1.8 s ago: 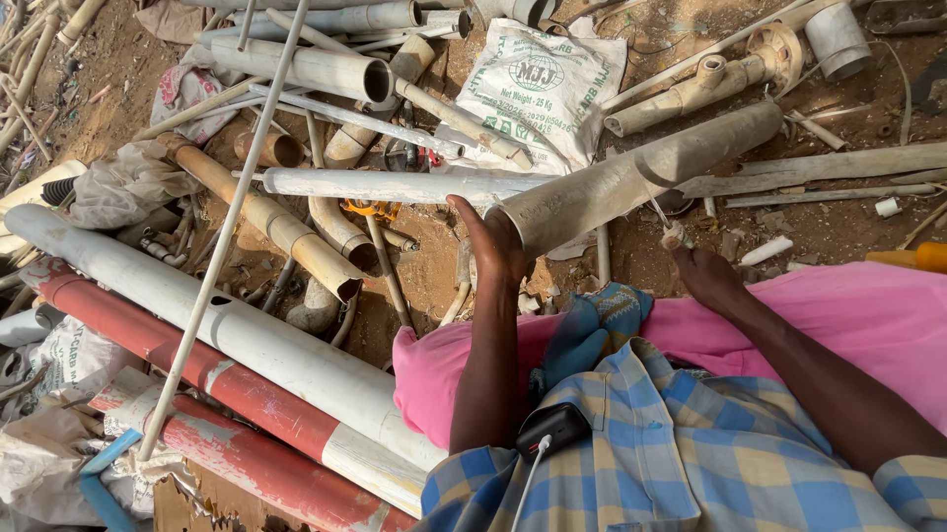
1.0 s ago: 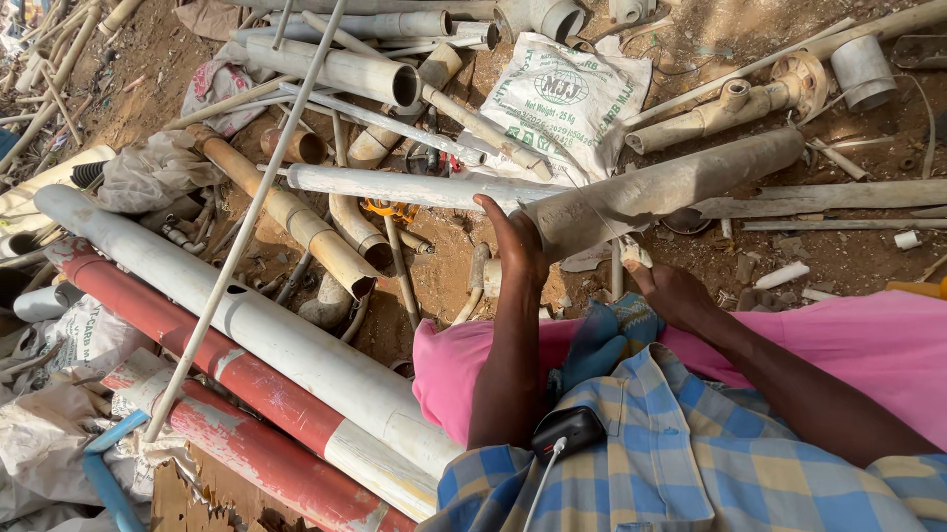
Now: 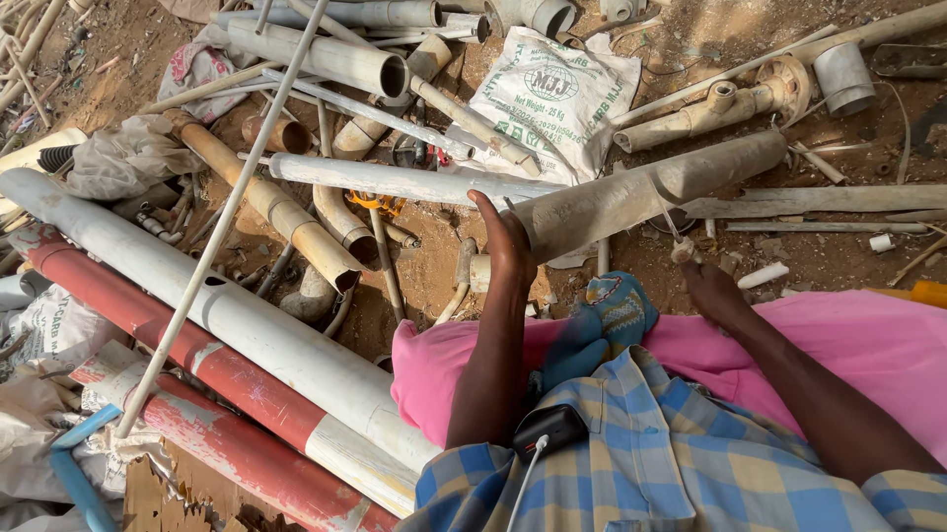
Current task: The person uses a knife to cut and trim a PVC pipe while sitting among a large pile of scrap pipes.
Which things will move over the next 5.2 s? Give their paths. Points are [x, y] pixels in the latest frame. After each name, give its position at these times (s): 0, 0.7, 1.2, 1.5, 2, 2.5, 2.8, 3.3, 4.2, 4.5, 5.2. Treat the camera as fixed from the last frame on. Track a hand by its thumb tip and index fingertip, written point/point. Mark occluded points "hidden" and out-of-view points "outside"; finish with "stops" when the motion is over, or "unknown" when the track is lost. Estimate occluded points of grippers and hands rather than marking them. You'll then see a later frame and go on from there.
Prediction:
dirty grey PVC pipe: [648, 191] [647, 193] [643, 192] [641, 186] [648, 186] [637, 184] [653, 176] [675, 167] [657, 186] [654, 170] [664, 181]
knife with cloth-wrapped handle: [676, 235] [559, 260] [590, 243] [564, 261] [591, 249] [633, 239] [568, 258] [623, 218] [691, 203] [612, 217] [586, 258]
left hand: [471, 198]/[503, 227] [471, 200]/[491, 213] [466, 202]/[497, 213] [460, 203]/[494, 212] [464, 207]/[497, 217] [461, 208]/[485, 215] [463, 201]/[476, 205] [470, 204]/[465, 216] [478, 219]/[466, 220] [485, 211]/[486, 203] [491, 214]/[517, 205]
right hand: [664, 255]/[669, 291] [599, 274]/[610, 290] [612, 268]/[626, 291] [607, 283]/[615, 297] [615, 275]/[626, 300] [642, 262]/[656, 283] [608, 276]/[618, 280] [637, 251]/[646, 259] [671, 226]/[670, 256] [630, 245]/[638, 262] [597, 284]/[599, 276]

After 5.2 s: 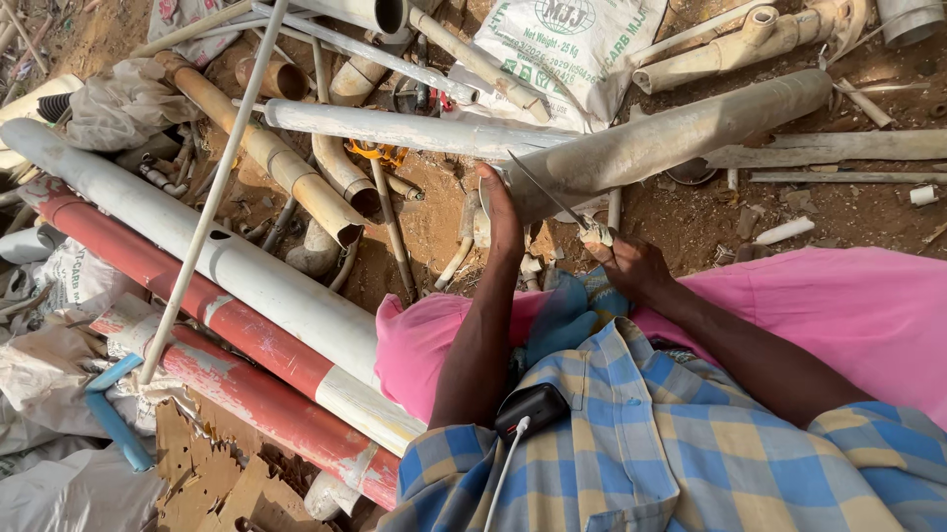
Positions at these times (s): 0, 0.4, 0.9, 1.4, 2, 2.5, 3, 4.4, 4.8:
dirty grey PVC pipe: [666, 139] [646, 143] [648, 144] [652, 132] [662, 134] [648, 130] [641, 149] [668, 138] [661, 136]
knife with cloth-wrapped handle: [580, 222] [619, 177] [661, 177] [645, 164] [591, 196] [599, 195] [648, 198] [687, 163] [628, 176]
left hand: [479, 174]/[508, 165] [461, 161]/[504, 168] [451, 146]/[510, 172] [451, 142]/[522, 156] [452, 143]/[531, 148] [442, 146]/[523, 147] [435, 141]/[515, 146] [473, 172]/[487, 188] [479, 165]/[505, 181]
right hand: [590, 249]/[592, 241] [636, 211]/[632, 232] [653, 207]/[634, 237] [648, 214]/[634, 236] [628, 219]/[626, 238] [607, 232]/[615, 236] [641, 212]/[643, 237] [665, 179]/[665, 213] [624, 201]/[629, 223]

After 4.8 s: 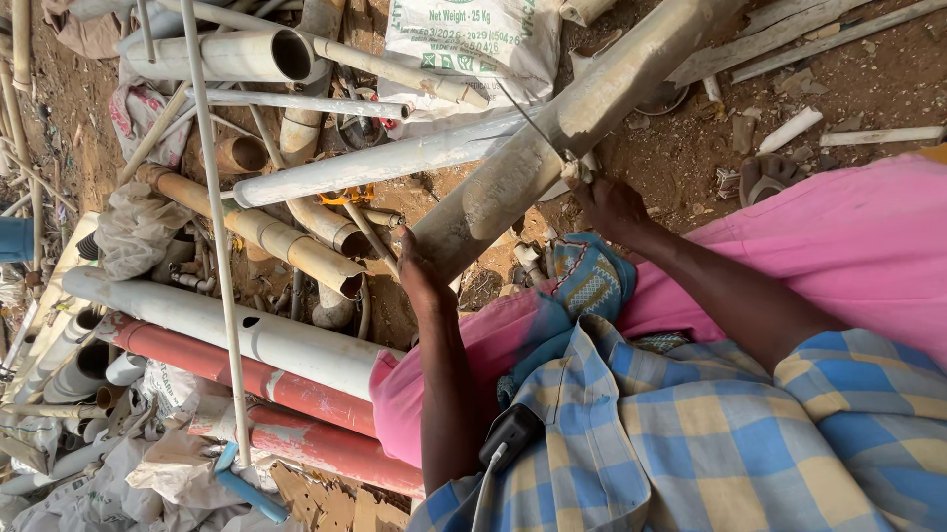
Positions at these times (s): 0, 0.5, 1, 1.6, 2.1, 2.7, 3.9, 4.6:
dirty grey PVC pipe: [570, 123] [567, 132] [566, 127] [570, 125] [563, 121] [538, 159] [546, 155] [550, 142]
knife with cloth-wrapped handle: [565, 160] [595, 153] [566, 172] [558, 188] [544, 160] [560, 131] [556, 200] [545, 189]
left hand: [399, 232]/[435, 231] [395, 229]/[424, 221] [382, 236]/[387, 232] [384, 239]/[405, 239] [371, 240]/[395, 237] [380, 235]/[412, 228] [406, 223]/[417, 224] [397, 226]/[409, 226]
right hand: [569, 189]/[587, 204] [589, 183]/[597, 201] [587, 197]/[595, 196] [567, 216]/[586, 191] [586, 180]/[597, 157] [568, 192]/[593, 173] [575, 232]/[579, 195] [566, 223]/[579, 201]

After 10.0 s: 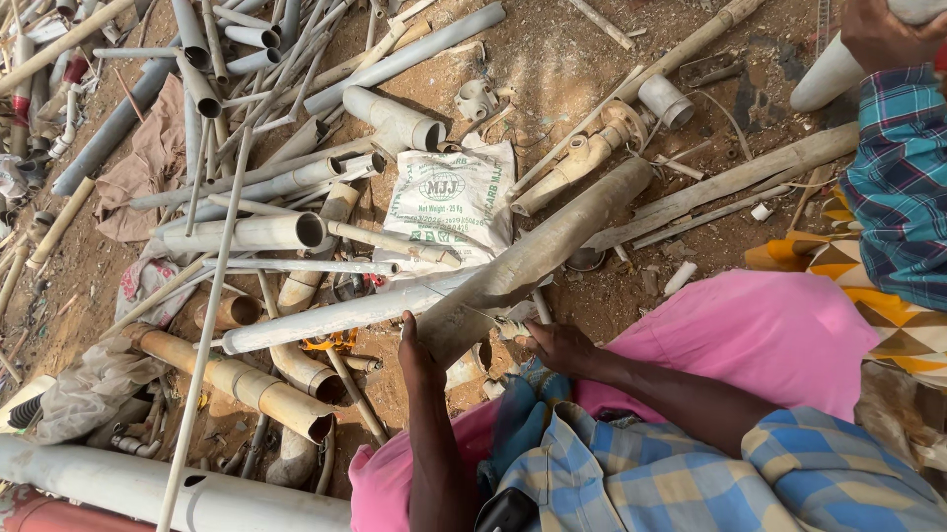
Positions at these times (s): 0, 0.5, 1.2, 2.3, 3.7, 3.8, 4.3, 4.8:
dirty grey PVC pipe: [536, 257] [525, 246] [527, 252] [519, 257] [517, 258] [521, 265] [514, 252] [524, 268]
knife with cloth-wrapped handle: [500, 322] [509, 289] [532, 284] [530, 282] [553, 279] [572, 265] [528, 269] [487, 339]
right hand: [529, 333]/[528, 311] [535, 312]/[537, 291] [540, 311]/[547, 295] [543, 299]/[549, 295] [558, 299]/[563, 304] [558, 293]/[563, 301] [549, 298]/[562, 309] [511, 346]/[514, 350]

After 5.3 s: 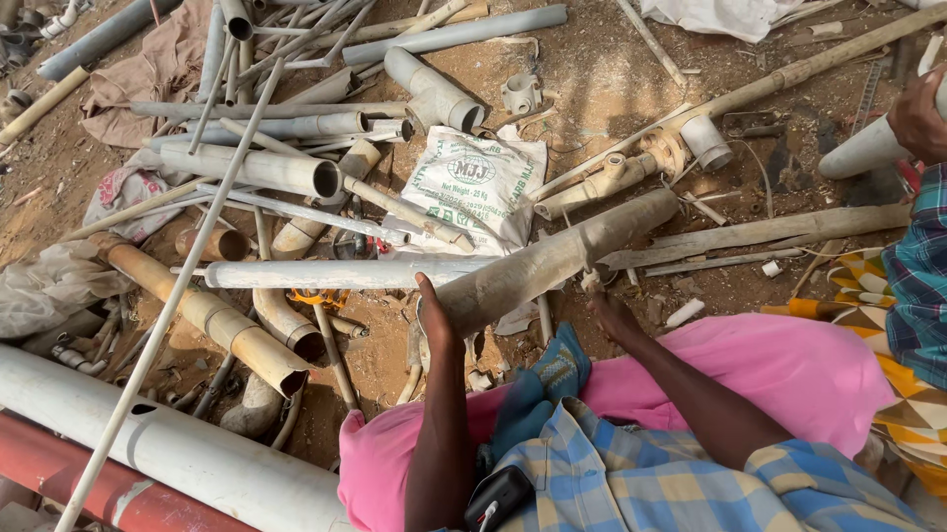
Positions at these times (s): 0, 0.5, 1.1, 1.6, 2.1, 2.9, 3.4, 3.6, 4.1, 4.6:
dirty grey PVC pipe: [556, 257] [558, 245] [558, 252] [552, 248] [542, 250] [535, 262] [539, 259] [537, 253] [533, 260] [531, 267]
knife with cloth-wrapped handle: [586, 269] [543, 279] [569, 268] [616, 229] [508, 386] [484, 388] [555, 363] [937, 293] [546, 276] [546, 288]
left hand: [417, 275]/[430, 293] [416, 273]/[440, 278] [415, 284]/[434, 291] [419, 267]/[432, 274] [421, 261]/[430, 273] [424, 273]/[435, 281] [428, 274]/[435, 285] [427, 276]/[428, 288] [424, 274]/[429, 283] [420, 284]/[424, 292]
right hand: [589, 290]/[585, 311] [564, 289]/[568, 315] [564, 286]/[571, 304] [596, 282]/[583, 285] [560, 425]/[527, 415] [532, 433]/[510, 441] [577, 409]/[549, 420] [895, 330]/[864, 341] [566, 322]/[555, 325] [556, 321]/[559, 314]

